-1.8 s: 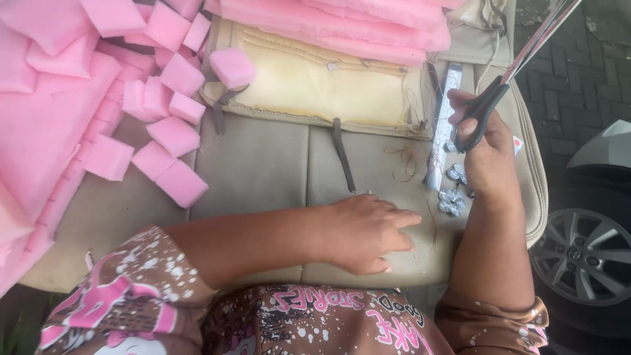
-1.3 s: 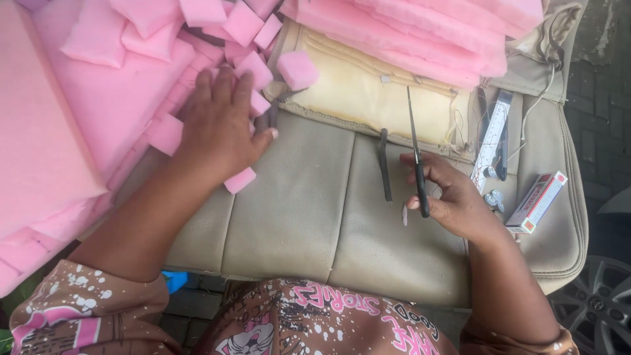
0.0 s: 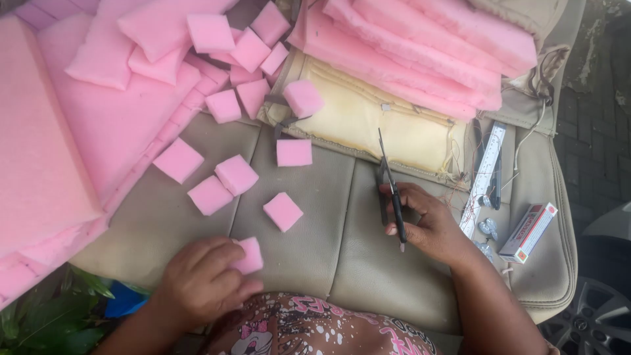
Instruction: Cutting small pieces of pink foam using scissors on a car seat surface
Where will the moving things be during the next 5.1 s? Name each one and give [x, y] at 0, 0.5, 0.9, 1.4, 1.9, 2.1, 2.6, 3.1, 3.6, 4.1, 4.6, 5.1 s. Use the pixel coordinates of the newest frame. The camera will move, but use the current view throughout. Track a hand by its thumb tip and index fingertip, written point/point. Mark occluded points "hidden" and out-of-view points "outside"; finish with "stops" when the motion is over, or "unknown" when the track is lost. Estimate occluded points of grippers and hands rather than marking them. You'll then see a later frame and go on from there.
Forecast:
black-handled scissors: [391, 185] [391, 189] [389, 189] [391, 191] [389, 190] [389, 190] [388, 191] [385, 192] [445, 177] [424, 173] [406, 175] [403, 175]
pink foam cube: [303, 98] [303, 98] [303, 98] [303, 98] [264, 66] [264, 80] stops
pink foam cube: [294, 152] [294, 152] [294, 152] [294, 152] [274, 125] [276, 134] [276, 134] [276, 134] [349, 153] hidden hidden hidden
pink foam cube: [283, 211] [283, 211] [283, 211] [283, 211] [283, 211] [301, 217] [230, 116] [221, 144] [299, 165] stops
pink foam cube: [246, 255] [266, 283] [249, 306] hidden hidden hidden hidden hidden hidden hidden hidden hidden
pink foam cube: [237, 175] [237, 175] [237, 175] [237, 175] [237, 175] [237, 175] [237, 175] [256, 179] [410, 202] [411, 130] stops
left hand: [267, 280]/[234, 275] [281, 299]/[279, 267] [249, 303]/[264, 294] [289, 90]/[275, 69] [261, 81]/[245, 78] [304, 240]/[315, 201] [201, 149]/[198, 131] [255, 193]/[242, 156] [395, 230]/[380, 195] [392, 139]/[390, 112] [395, 148]/[392, 120] [397, 143]/[394, 116]
right hand: [386, 229]/[391, 216] [385, 232]/[390, 217] [384, 232]/[389, 219] [379, 228]/[386, 214] [379, 231]/[386, 217] [380, 231]/[388, 216] [380, 230]/[387, 216] [375, 228]/[384, 214] [406, 207]/[414, 186] [406, 207]/[408, 199] [386, 216]/[406, 204] [389, 207]/[407, 215]

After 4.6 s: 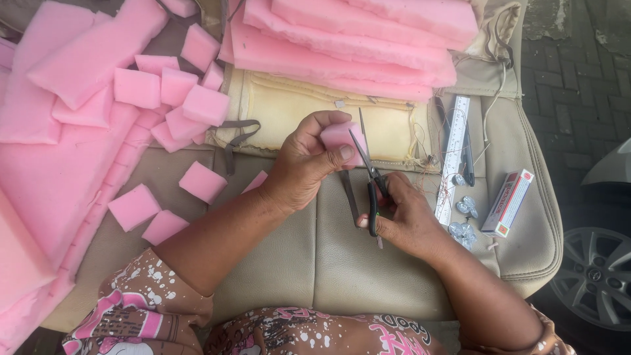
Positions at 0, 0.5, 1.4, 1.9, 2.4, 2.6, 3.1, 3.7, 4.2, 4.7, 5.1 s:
pink foam cube: [343, 144] [339, 142] [348, 154] [327, 140] [339, 141] [333, 138] [331, 148] [332, 155] [331, 153] [336, 156] [337, 158]
left hand: [349, 150]/[344, 121] [350, 146]/[344, 118] [355, 155]/[355, 130] [345, 147]/[342, 124] [354, 154]/[347, 129] [345, 138]/[344, 124] [347, 151]/[345, 146] [347, 158]/[345, 153] [336, 161]/[342, 146] [339, 162]/[343, 148] [341, 158]/[347, 148]
right hand: [357, 218]/[379, 201] [360, 208]/[382, 211] [362, 204]/[371, 213] [370, 219]/[380, 207] [363, 223]/[381, 210] [363, 216]/[383, 212] [358, 225]/[380, 220] [357, 219]/[379, 222] [359, 226]/[376, 215] [360, 212]/[377, 218] [362, 221]/[379, 214]

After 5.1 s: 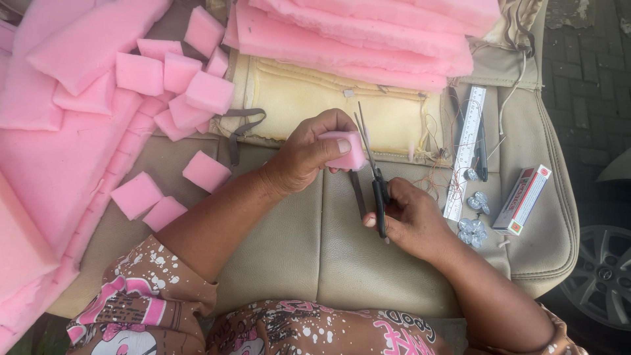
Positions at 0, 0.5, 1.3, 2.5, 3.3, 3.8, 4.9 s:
black-handled scissors: [375, 170] [382, 169] [371, 185] [303, 234] [303, 234] [303, 234] [363, 135]
pink foam cube: [342, 150] [337, 133] [333, 109] [309, 213] [323, 251] [319, 233] [329, 205]
left hand: [347, 150]/[354, 139] [347, 147]/[349, 125] [321, 107]/[334, 98] [308, 208]/[326, 213] [322, 250]/[328, 253] [316, 229]/[329, 231] [326, 215]/[320, 197]
right hand: [367, 215]/[385, 208] [370, 210]/[384, 207] [377, 232]/[394, 209] [374, 164]/[369, 159] [389, 186]/[379, 185] [391, 354]/[388, 342] [364, 170]/[368, 171]

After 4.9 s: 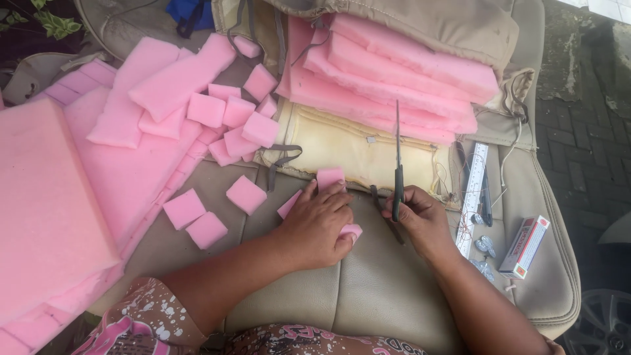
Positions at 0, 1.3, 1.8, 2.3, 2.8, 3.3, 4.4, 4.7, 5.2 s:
black-handled scissors: [398, 168] [420, 173] [432, 169] [410, 182] [378, 213] [362, 237] [361, 239] [365, 242] [413, 199]
long pink foam strip: [164, 121] [164, 121] [164, 121] [164, 121] [164, 121] [164, 121] [164, 121] [160, 103] [320, 94]
pink foam cube: [350, 233] [289, 193] stops
pink foam cube: [246, 194] [246, 194] [246, 194] [246, 194] [192, 166] hidden hidden hidden hidden
left hand: [351, 239]/[346, 223] [361, 248]/[371, 213] [362, 171]/[353, 170] [330, 189]/[334, 168] [277, 141]/[277, 138] [261, 101]/[261, 74] [289, 124]/[271, 118] [197, 95]/[176, 69] [321, 129]/[294, 69]
right hand: [387, 202]/[389, 204] [393, 205]/[386, 211] [398, 205]/[391, 209] [395, 216]/[408, 220] [387, 249]/[402, 236] [391, 266]/[397, 254] [393, 266]/[396, 253] [396, 267]/[396, 252] [422, 238]/[422, 224]

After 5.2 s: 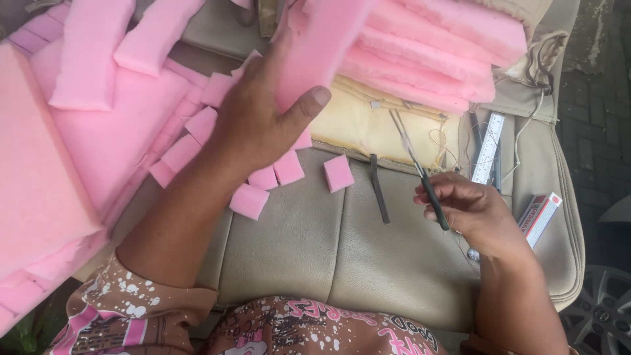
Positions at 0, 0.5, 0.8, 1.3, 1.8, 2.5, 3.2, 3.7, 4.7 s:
black-handled scissors: [422, 175] [392, 181] [408, 183] [390, 188] [384, 187] [393, 188] [444, 163] [408, 172] [396, 180]
long pink foam strip: [320, 49] [355, 134] [339, 131] [332, 161] [335, 172] [319, 190] [317, 207] stops
pink foam block: hidden hidden hidden hidden hidden [388, 114] [397, 129] [377, 137] [364, 136]
left hand: [321, 93]/[291, 19] [344, 163]/[348, 128] [331, 134]/[339, 115] [341, 158]/[347, 149] [347, 161]/[351, 158] [354, 180]/[360, 175] [392, 132]/[401, 119] [383, 149]/[384, 124] [379, 148]/[375, 135]
right hand: [426, 216]/[427, 201] [394, 231]/[403, 210] [408, 233]/[410, 205] [395, 239]/[398, 215] [387, 239]/[394, 223] [392, 234]/[398, 231] [434, 210]/[422, 201] [402, 217]/[402, 206] [391, 220]/[407, 219]

